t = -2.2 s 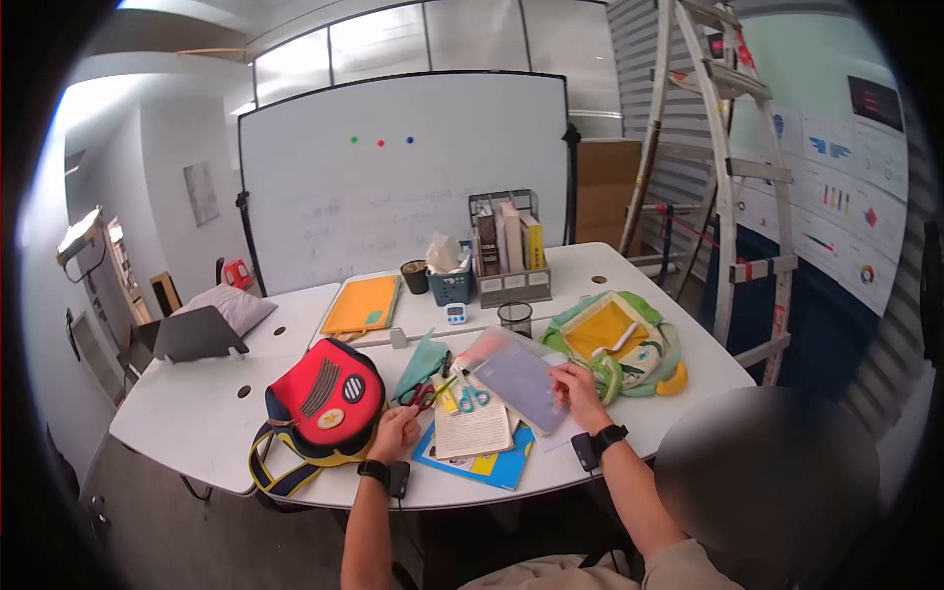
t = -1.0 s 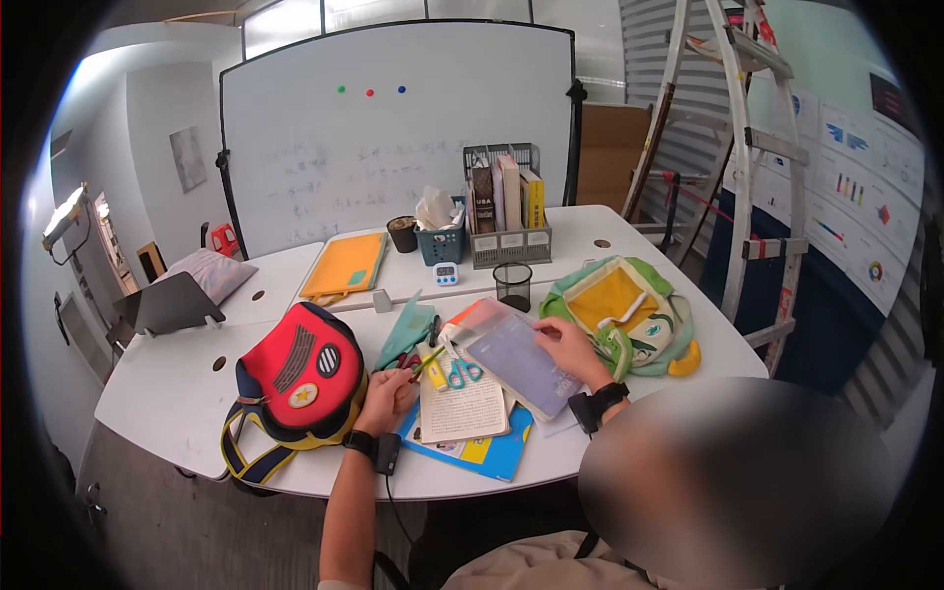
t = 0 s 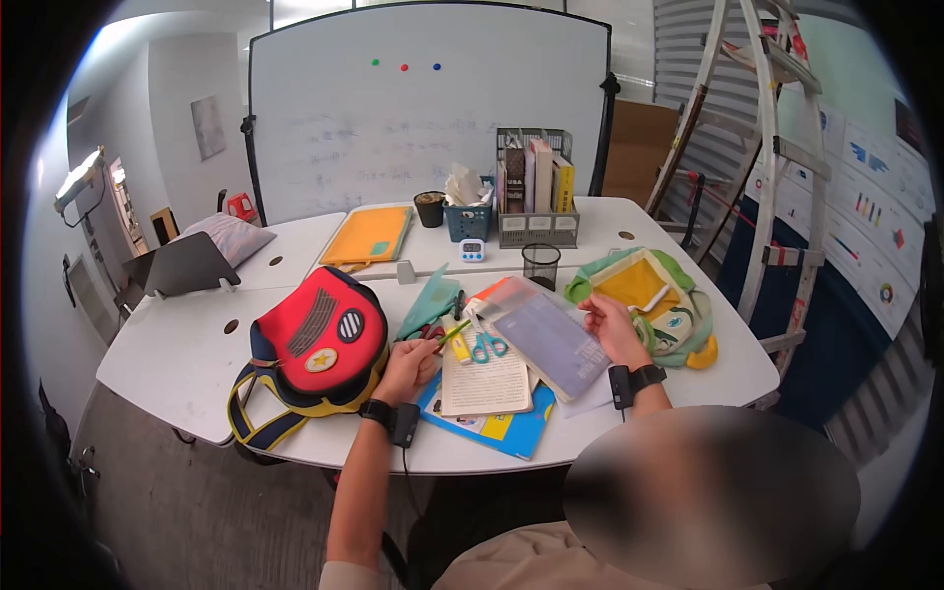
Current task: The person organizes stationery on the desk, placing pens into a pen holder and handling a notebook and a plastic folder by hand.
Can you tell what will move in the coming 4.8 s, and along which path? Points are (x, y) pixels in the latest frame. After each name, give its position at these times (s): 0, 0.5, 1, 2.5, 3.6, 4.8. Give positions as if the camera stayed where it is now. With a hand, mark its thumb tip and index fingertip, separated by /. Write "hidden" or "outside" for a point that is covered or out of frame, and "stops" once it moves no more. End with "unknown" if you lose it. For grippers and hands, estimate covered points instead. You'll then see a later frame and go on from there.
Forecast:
left hand: (433, 339)/(421, 357) (434, 340)/(422, 359) (434, 340)/(424, 358) (510, 358)/(477, 366) (501, 364)/(468, 373) (463, 297)/(454, 288)
right hand: (595, 296)/(587, 302) (594, 296)/(587, 302) (594, 296)/(586, 302) (554, 319)/(569, 331) (559, 330)/(570, 342) (562, 326)/(575, 339)

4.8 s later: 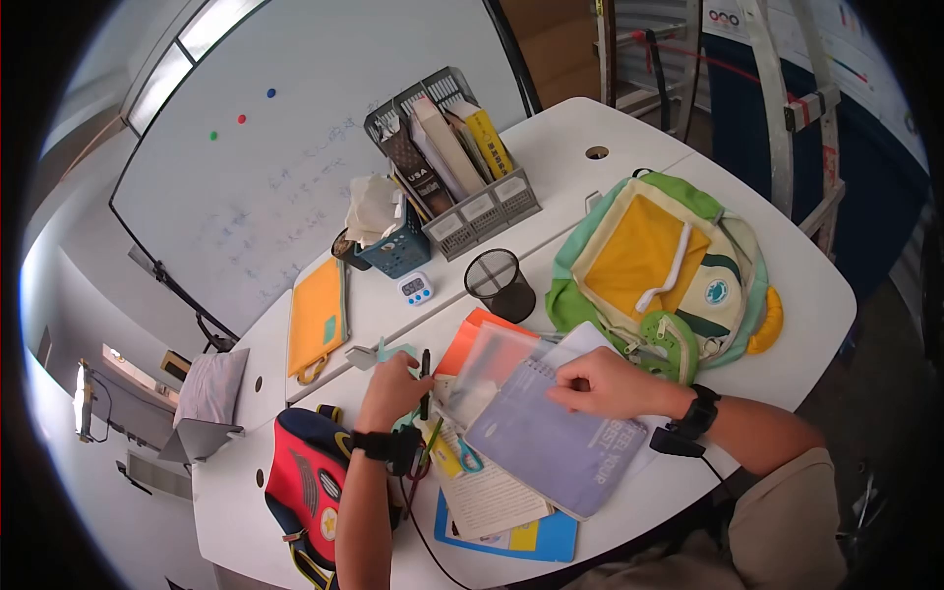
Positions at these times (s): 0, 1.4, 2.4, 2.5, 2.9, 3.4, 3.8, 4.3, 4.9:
black marker pen: (425, 383) (467, 263) (497, 277) (496, 277) (492, 274) (492, 276) (492, 278) (486, 280) (476, 290)
teal pen: (405, 431) (405, 431) (405, 431) (405, 431) (405, 431) (405, 431) (415, 423) (427, 411) (443, 396)
left hand: (424, 377)/(411, 366) (507, 443)/(514, 435) (509, 442)/(515, 436) (509, 442)/(514, 435) (509, 440)/(515, 432) (462, 428)/(466, 416) (418, 414)/(421, 399) (426, 414)/(423, 403) (433, 411)/(432, 402)
right hand: (554, 398)/(581, 402) (474, 248)/(486, 241) (498, 266)/(507, 263) (496, 263)/(506, 262) (490, 258)/(501, 256) (496, 265)/(506, 256) (497, 264)/(508, 256) (490, 259)/(503, 259) (478, 270)/(489, 267)

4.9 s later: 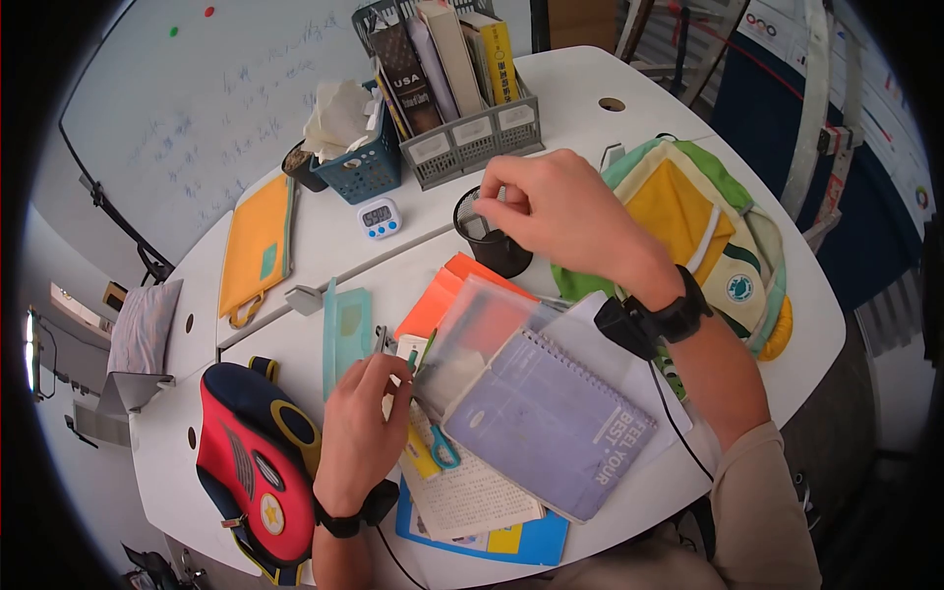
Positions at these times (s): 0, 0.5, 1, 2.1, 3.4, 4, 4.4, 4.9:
teal pen: (410, 364) (416, 379) (404, 373) (462, 196) (482, 211) (487, 230) stops
left hand: (402, 389)/(401, 378) (413, 399)/(400, 380) (422, 407)/(412, 389) (399, 401)/(389, 374) (404, 403)/(391, 377) (410, 410)/(398, 387) stops
right hand: (493, 206)/(504, 204) (436, 378)/(438, 357) (421, 353)/(412, 339) (494, 167)/(500, 148) (502, 200)/(500, 189) (499, 197)/(500, 194) stops

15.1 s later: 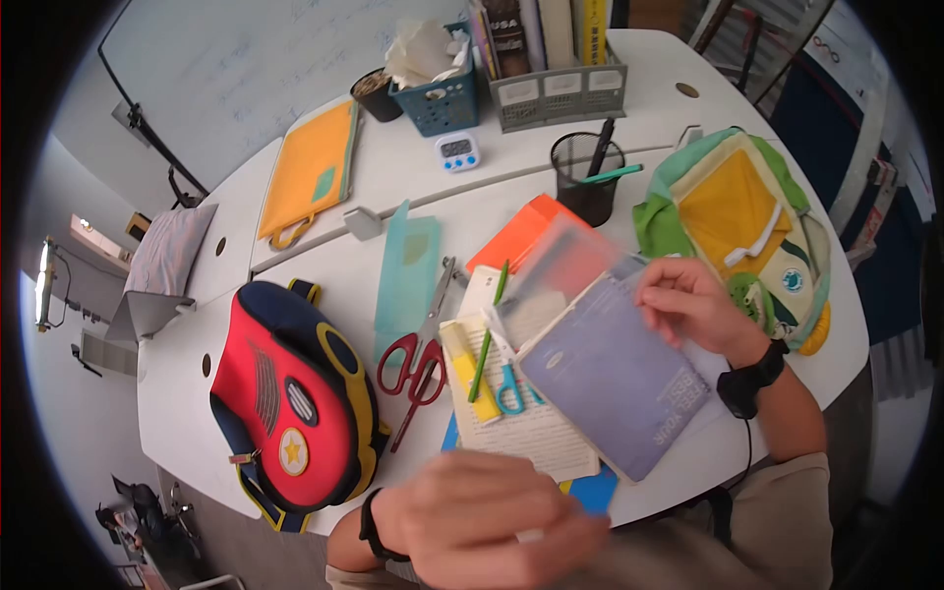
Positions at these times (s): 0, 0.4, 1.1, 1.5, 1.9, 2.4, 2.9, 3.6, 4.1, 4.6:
left hand: (570, 545)/(597, 522) (579, 485)/(567, 477) (593, 483)/(595, 471) (585, 475)/(592, 470) (558, 470)/(596, 470) (594, 509)/(601, 504) (622, 583)/(618, 570) (621, 563)/(614, 544) (524, 587)/(441, 566) outside

